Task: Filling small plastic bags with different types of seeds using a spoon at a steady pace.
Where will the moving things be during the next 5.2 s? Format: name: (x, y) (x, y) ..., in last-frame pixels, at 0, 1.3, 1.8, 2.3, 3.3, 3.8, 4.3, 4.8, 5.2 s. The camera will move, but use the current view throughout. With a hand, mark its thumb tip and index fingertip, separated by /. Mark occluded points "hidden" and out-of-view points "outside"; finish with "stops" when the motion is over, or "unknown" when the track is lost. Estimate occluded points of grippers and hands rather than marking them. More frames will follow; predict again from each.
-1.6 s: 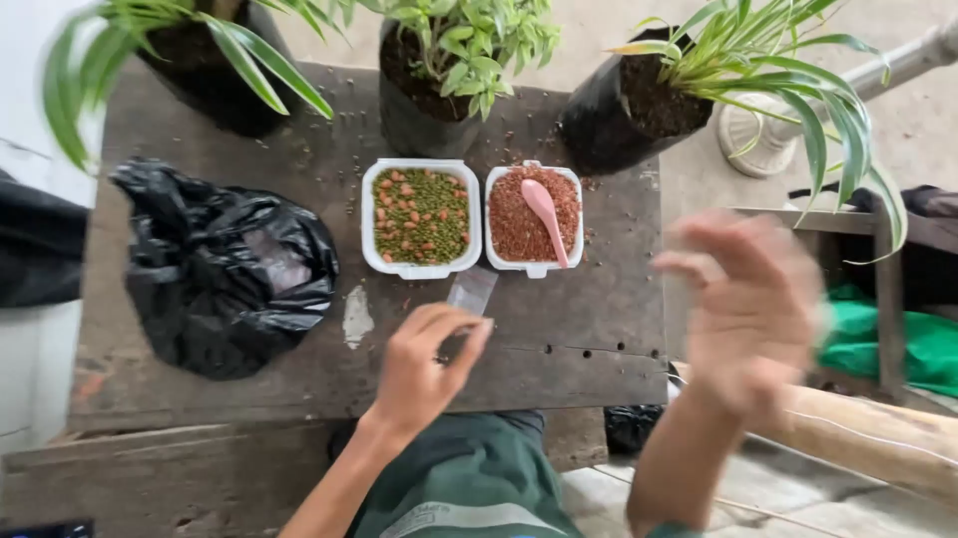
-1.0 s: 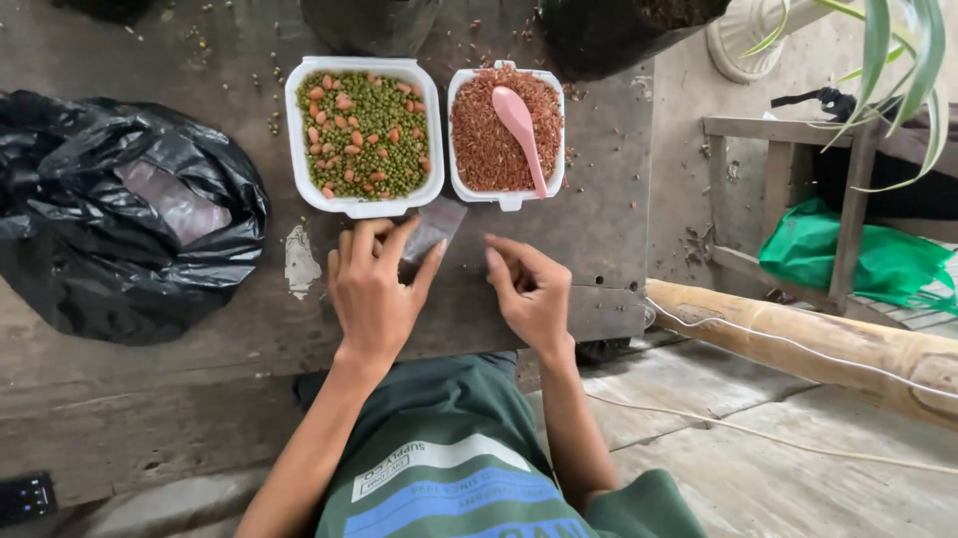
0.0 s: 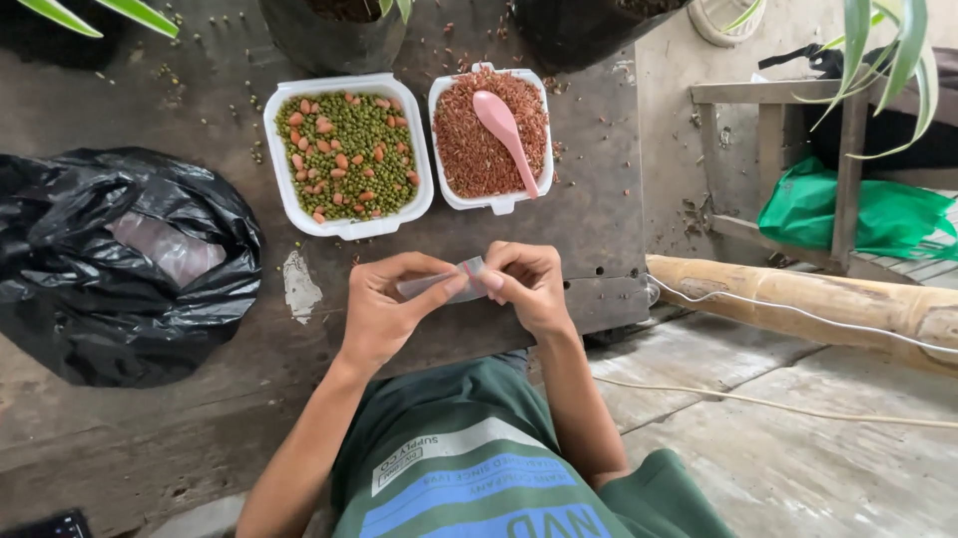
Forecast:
small clear zip bag: (449, 284) (448, 282) (455, 280) (452, 284) (445, 288) (354, 209) (288, 137) (271, 122) (288, 131)
pink plastic spoon: (507, 136) (507, 136) (507, 136) (507, 136) (508, 136) (538, 122) (412, 67) (443, 86) (457, 107)
left hand: (463, 282)/(456, 266) (484, 311)/(452, 261) (478, 297)/(463, 254) (476, 292)/(463, 258) (471, 295)/(452, 266) (404, 232)/(364, 181) (335, 142)/(289, 96) (314, 124)/(257, 85) (329, 130)/(281, 90)
right hand: (480, 274)/(484, 284) (473, 275)/(474, 271) (473, 269)/(471, 261) (473, 273)/(471, 260) (525, 184)/(537, 171) (568, 169)/(572, 163) (469, 80)/(478, 72) (499, 72)/(493, 74) (496, 87)/(503, 85)

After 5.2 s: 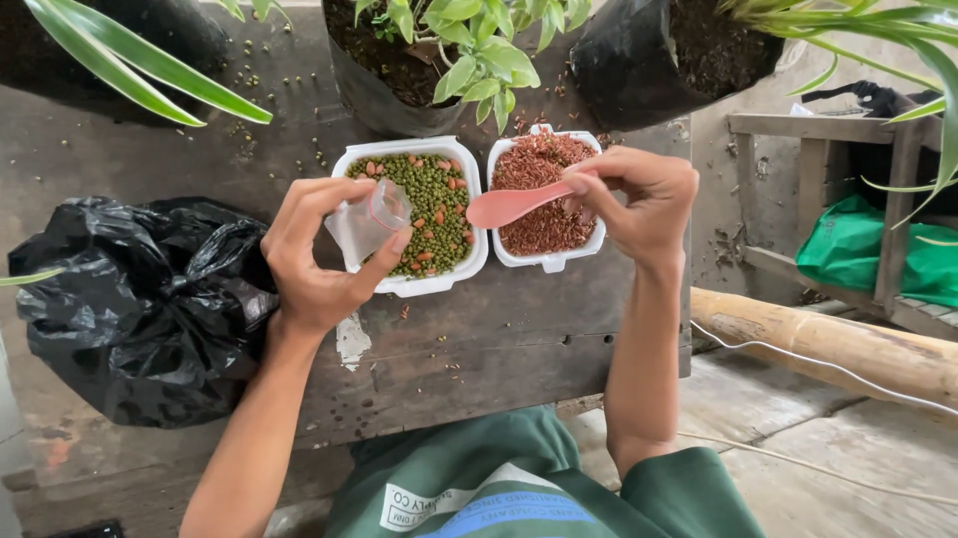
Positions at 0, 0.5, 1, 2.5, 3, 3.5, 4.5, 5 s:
small clear zip bag: (368, 223) (375, 222) (393, 231) (410, 258) (388, 234) (353, 214) (409, 251) (407, 262)
pink plastic spoon: (528, 199) (500, 196) (521, 190) (436, 288) (530, 193) (507, 197) (526, 195) (477, 233)
left hand: (407, 222)/(365, 185) (415, 227)/(374, 190) (428, 234)/(396, 201) (434, 252)/(418, 242) (416, 237)/(383, 208) (375, 220)/(351, 178) (450, 249)/(416, 222) (450, 248)/(422, 227)
right hand: (565, 175)/(571, 171) (538, 175)/(533, 174) (582, 163)/(570, 165) (472, 313)/(445, 309) (589, 178)/(586, 156) (521, 177)/(533, 163) (565, 165)/(568, 152) (494, 213)/(500, 194)

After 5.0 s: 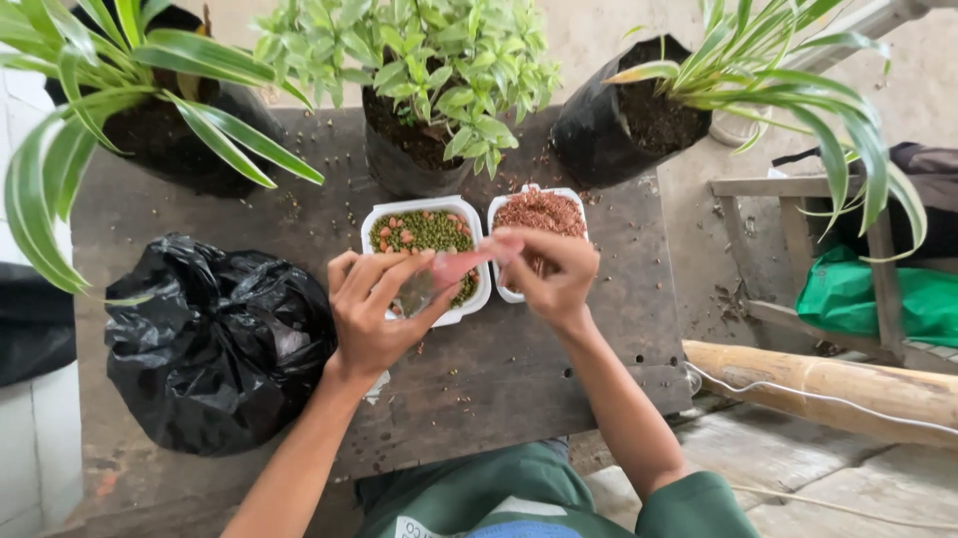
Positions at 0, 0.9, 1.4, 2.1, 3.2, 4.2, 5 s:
small clear zip bag: (419, 287) (421, 295) (426, 289) (378, 254) (419, 274) (406, 272) (373, 258)
pink plastic spoon: (474, 257) (468, 278) (459, 284) (523, 239) (512, 226) (491, 260) (495, 257)
left hand: (454, 276)/(431, 256) (455, 286)/(432, 263) (452, 286)/(427, 258) (401, 259)/(384, 238) (446, 278)/(422, 248) (431, 272)/(409, 247) (400, 260)/(379, 224)
right hand: (489, 247)/(493, 232) (489, 290)/(488, 287) (483, 304)/(484, 304) (552, 222)/(560, 219) (549, 203)/(547, 195) (550, 264)/(537, 258) (506, 230)/(511, 222)

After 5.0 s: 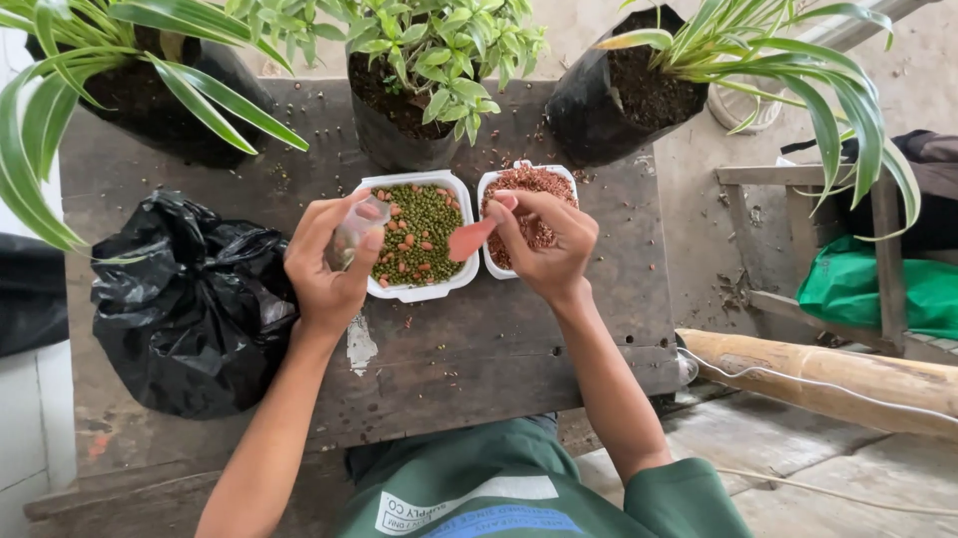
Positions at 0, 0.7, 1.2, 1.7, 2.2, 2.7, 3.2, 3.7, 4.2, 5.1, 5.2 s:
small clear zip bag: (358, 229) (398, 245) (393, 249) (366, 232) (336, 208) (365, 225) (398, 253) (406, 258) (402, 262) (389, 251) (379, 245)
pink plastic spoon: (481, 230) (493, 204) (447, 227) (510, 212) (473, 237) (473, 213) (496, 207) (506, 208) (462, 237) (484, 214) (504, 201)
left hand: (385, 231)/(364, 194) (429, 251)/(403, 214) (429, 247)/(407, 214) (394, 227)/(379, 197) (324, 201)/(351, 186) (388, 225)/(370, 194) (435, 257)/(414, 222) (439, 257)/(424, 224) (440, 258)/(426, 229) (419, 244)/(405, 222) (410, 240)/(400, 217)
right hand: (492, 202)/(497, 194) (529, 176)/(524, 170) (474, 229)/(477, 222) (546, 184)/(548, 187) (487, 197)/(493, 192) (497, 188)/(500, 181) (529, 177)/(528, 173) (546, 175)/(542, 172) (480, 222)/(490, 223) (536, 204)/(529, 198) (544, 192)/(547, 181)

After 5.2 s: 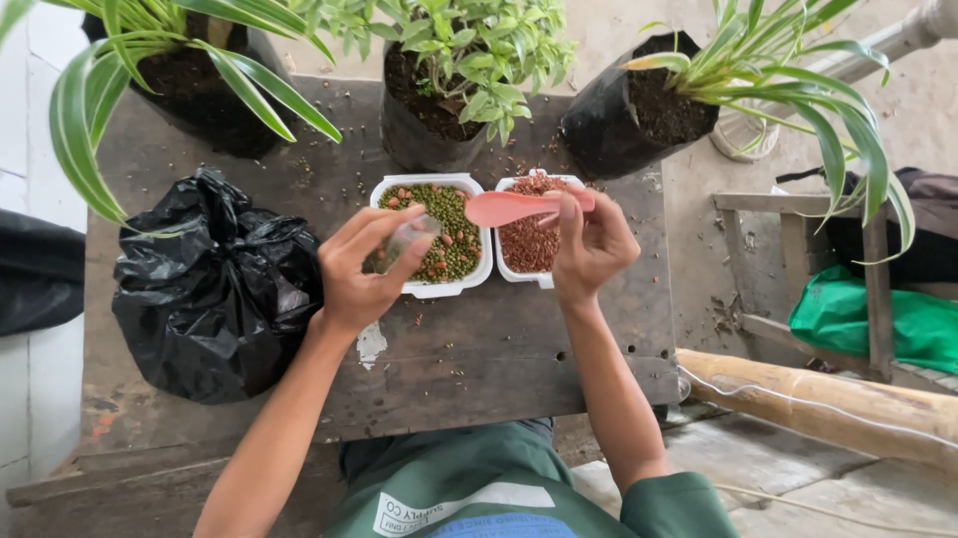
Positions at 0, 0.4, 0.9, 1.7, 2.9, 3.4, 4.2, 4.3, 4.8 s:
small clear zip bag: (404, 239) (385, 221) (391, 224) (408, 241) (423, 260) (427, 261) (437, 254) (427, 244) (341, 219)
pink plastic spoon: (525, 205) (512, 228) (519, 213) (503, 223) (462, 259) (473, 254) (511, 233) (540, 215) (527, 198)
left hand: (434, 236)/(426, 214) (386, 214)/(404, 208) (398, 219)/(406, 193) (442, 243)/(420, 210) (457, 254)/(448, 230) (461, 257)/(449, 232) (458, 259)/(445, 227) (451, 252)/(437, 216) (296, 192)/(386, 172)
right hand: (565, 198)/(568, 188) (529, 202)/(541, 197) (543, 201)/(542, 205) (541, 190)/(528, 201) (477, 270)/(468, 262) (508, 276)/(496, 258) (587, 240)/(562, 234) (606, 223)/(587, 210) (589, 198)/(569, 195)

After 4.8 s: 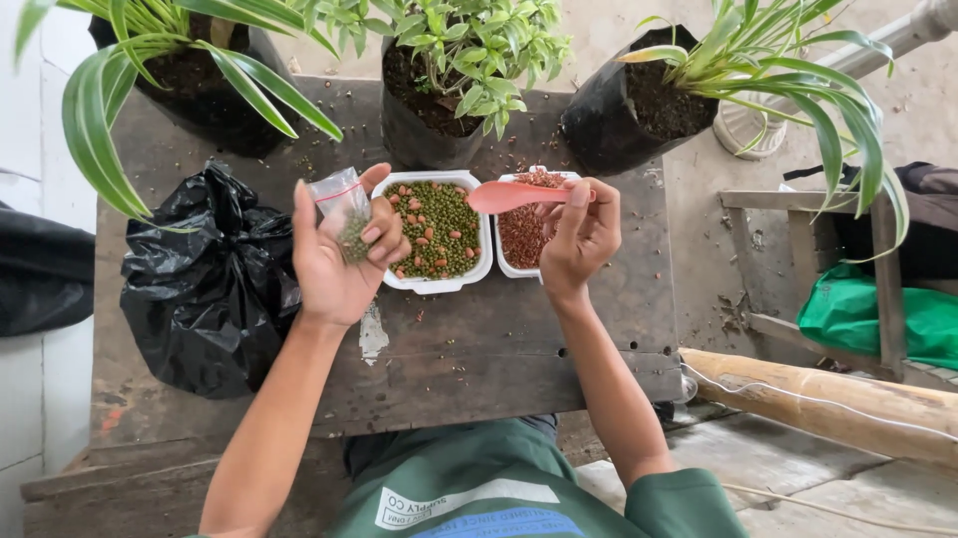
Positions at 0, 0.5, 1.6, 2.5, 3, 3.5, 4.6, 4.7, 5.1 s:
small clear zip bag: (343, 214) (382, 226) (424, 248) (420, 260) (415, 246) (413, 242) (434, 251) (431, 250) (416, 245)
pink plastic spoon: (527, 193) (509, 197) (521, 208) (463, 253) (504, 214) (511, 215) (493, 231) (481, 242) (446, 233)
left hand: (299, 187)/(387, 167) (385, 228)/(393, 199) (453, 249)/(444, 212) (460, 259)/(443, 216) (448, 248)/(434, 205) (435, 245)/(433, 210) (466, 259)/(452, 212) (466, 255)/(450, 208) (448, 248)/(430, 202)
right hand: (588, 191)/(569, 189) (526, 197)/(533, 195) (572, 181)/(556, 185) (476, 262)/(478, 257) (556, 209)/(541, 210) (530, 196)/(534, 196) (531, 210)/(525, 223) (502, 230)/(502, 239) (460, 236)/(454, 232)

